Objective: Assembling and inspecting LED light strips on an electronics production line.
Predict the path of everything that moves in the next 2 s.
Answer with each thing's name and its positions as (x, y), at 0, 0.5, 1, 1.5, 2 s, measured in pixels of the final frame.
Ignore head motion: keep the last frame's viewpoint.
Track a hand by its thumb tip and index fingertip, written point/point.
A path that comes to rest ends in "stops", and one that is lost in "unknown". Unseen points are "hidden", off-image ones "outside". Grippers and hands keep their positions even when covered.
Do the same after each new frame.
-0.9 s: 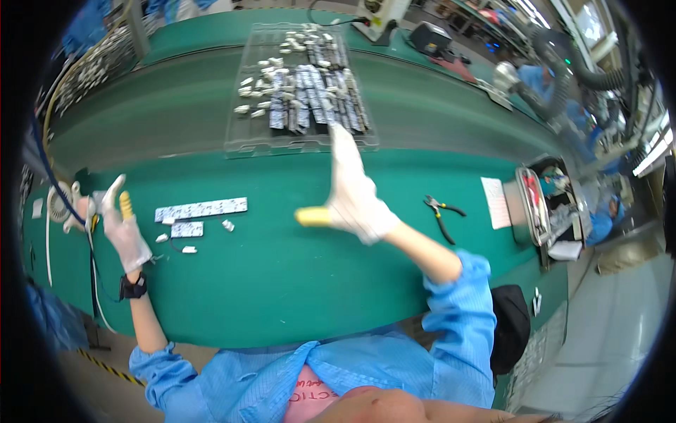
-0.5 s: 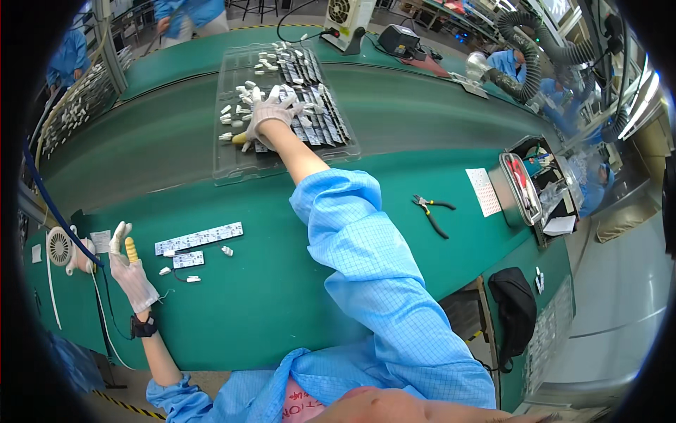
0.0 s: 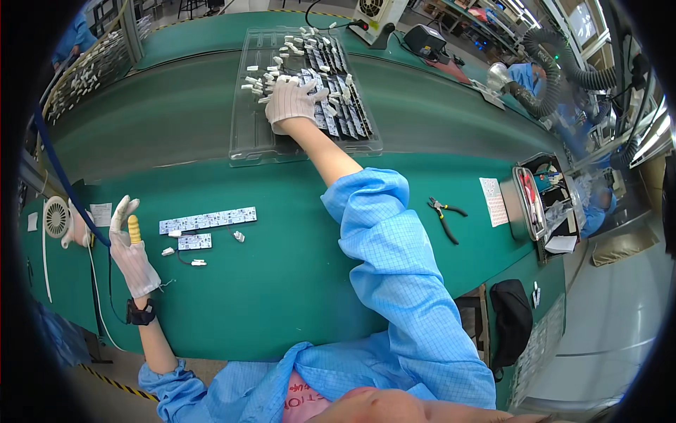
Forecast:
left hand: (131, 228)/(122, 199) (136, 238)/(130, 199) (144, 241)/(135, 202) (148, 241)/(139, 206) (150, 234)/(143, 204)
right hand: (270, 105)/(281, 88) (272, 94)/(287, 81) (272, 101)/(286, 78) (282, 89)/(288, 88) (284, 90)/(289, 80)

